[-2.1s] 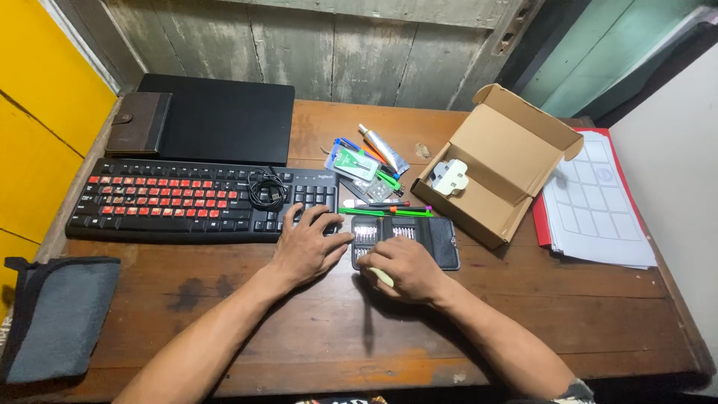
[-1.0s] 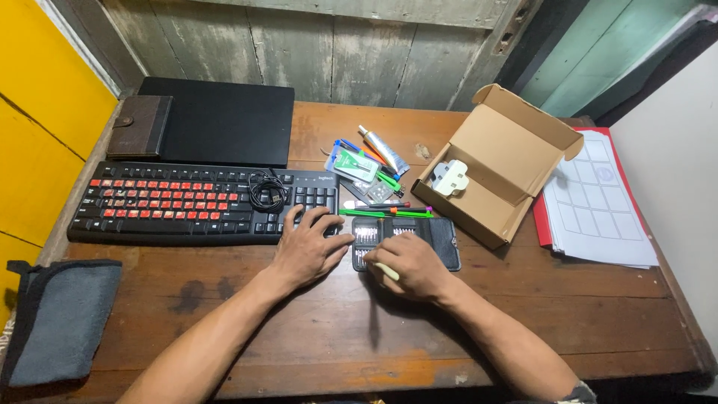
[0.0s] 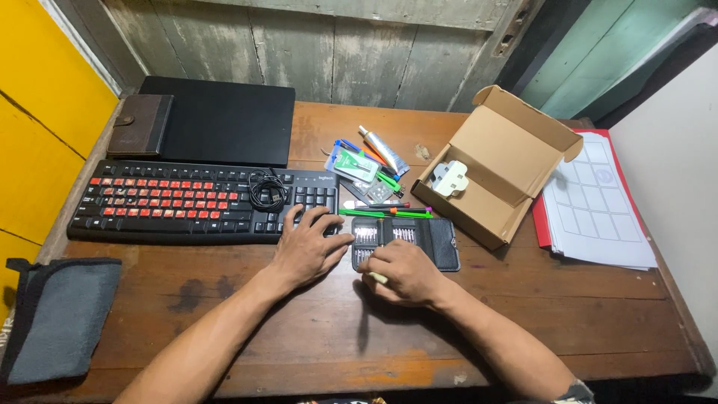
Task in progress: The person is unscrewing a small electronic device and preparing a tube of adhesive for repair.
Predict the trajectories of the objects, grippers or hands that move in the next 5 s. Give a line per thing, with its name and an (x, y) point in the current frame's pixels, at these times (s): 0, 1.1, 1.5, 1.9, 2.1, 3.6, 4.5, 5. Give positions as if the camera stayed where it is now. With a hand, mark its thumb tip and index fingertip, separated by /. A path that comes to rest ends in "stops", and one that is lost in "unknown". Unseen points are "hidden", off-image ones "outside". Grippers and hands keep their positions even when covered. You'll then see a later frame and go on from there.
small cream-handled brush: (377, 277) (376, 288) (380, 285) (382, 283) (376, 286) (379, 276) (380, 271) (385, 265)
right hand: (365, 280)/(365, 275) (360, 285)/(354, 276) (363, 283)/(354, 273) (363, 285)/(354, 277) (360, 285)/(352, 277) (364, 283)/(358, 276) (363, 281)/(359, 277) (371, 259)/(364, 252)

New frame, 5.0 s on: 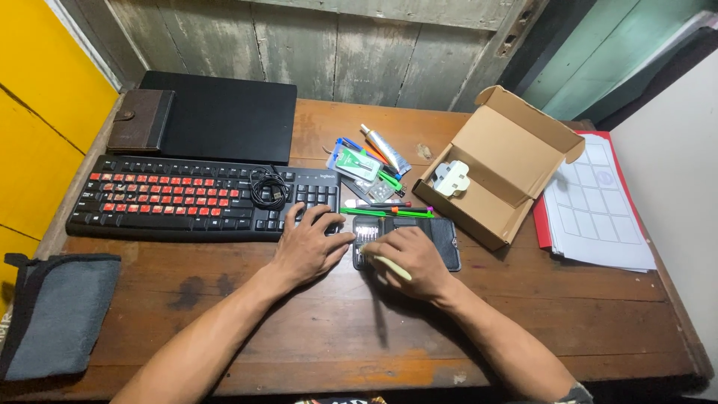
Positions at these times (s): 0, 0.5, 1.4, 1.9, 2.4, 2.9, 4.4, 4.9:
small cream-handled brush: (386, 264) (386, 254) (397, 247) (392, 252) (391, 260) (384, 260) (386, 269) (371, 282)
right hand: (372, 258)/(365, 251) (372, 259)/(369, 251) (379, 242)/(374, 235) (374, 251)/(370, 247) (371, 258)/(366, 250) (367, 264)/(367, 256) (363, 271)/(356, 261) (354, 278)/(349, 266)

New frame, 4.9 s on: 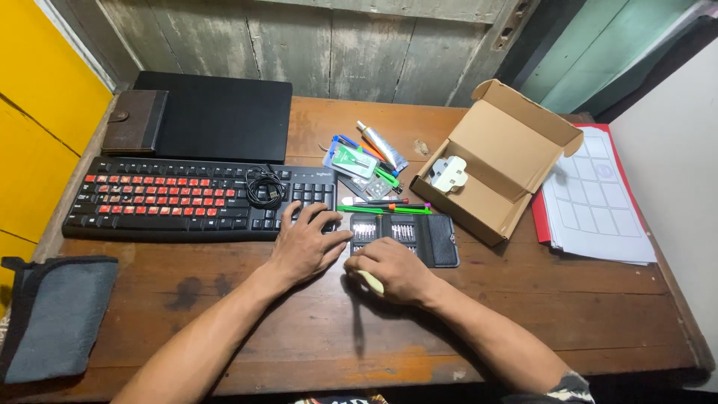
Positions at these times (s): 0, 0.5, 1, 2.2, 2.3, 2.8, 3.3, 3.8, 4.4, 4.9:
small cream-handled brush: (369, 279) (368, 279) (387, 267) (400, 231) (393, 233) (389, 235) (388, 241) (387, 240) (393, 240) (395, 240)
right hand: (351, 276)/(347, 264) (352, 280)/(346, 268) (363, 267)/(355, 258) (376, 233)/(370, 226) (373, 232)/(370, 226) (370, 235)/(368, 229) (368, 238)/(363, 231) (366, 243)/(362, 236) (369, 239)/(364, 232) (372, 237)/(368, 231)

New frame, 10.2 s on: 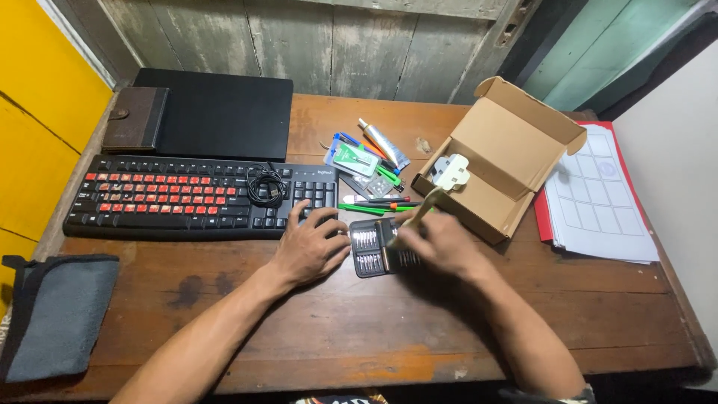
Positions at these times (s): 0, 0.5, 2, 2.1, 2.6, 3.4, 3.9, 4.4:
small cream-handled brush: (417, 215) (502, 160) (433, 209) stops
black screwdriver bit case: (398, 245) (405, 243) (390, 260) (390, 261) (389, 264) (404, 247) (397, 267) (373, 241)
left hand: (350, 248)/(348, 245) (365, 288)/(377, 269) (361, 264)/(362, 243) (359, 262)/(357, 232) (360, 269)/(354, 228) (359, 262)/(363, 226) (367, 261)/(363, 217) (364, 255)/(358, 236)
right hand: (397, 237)/(398, 226) (489, 174)/(500, 174) (446, 226)/(463, 218) (433, 229)/(444, 220) (413, 265)/(429, 240) (423, 233)/(429, 224) (389, 255)/(395, 244) (402, 233)/(402, 225)

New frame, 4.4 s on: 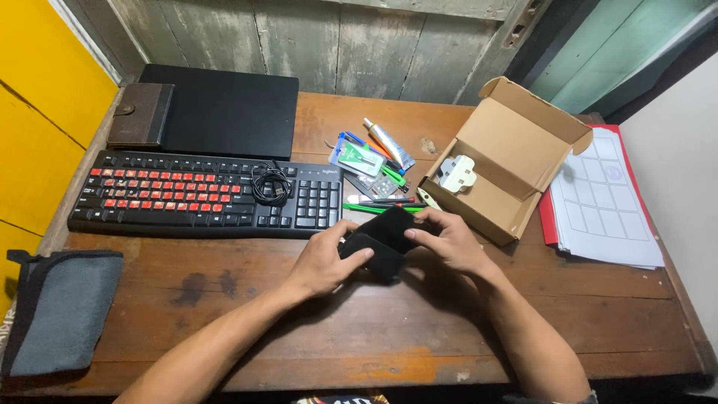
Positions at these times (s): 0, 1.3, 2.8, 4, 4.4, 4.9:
black screwdriver bit case: (379, 241) (374, 249) (368, 261) (370, 249) (386, 241) (502, 187)
left hand: (368, 255)/(363, 236) (370, 264)/(363, 233) (372, 271)/(376, 253) (362, 258)/(363, 240) (389, 236)/(387, 211) (459, 185)/(461, 172)
right hand: (407, 233)/(408, 226) (387, 251)/(381, 237) (381, 270)/(381, 259) (387, 255)/(383, 240) (400, 244)/(396, 228) (506, 189)/(519, 188)

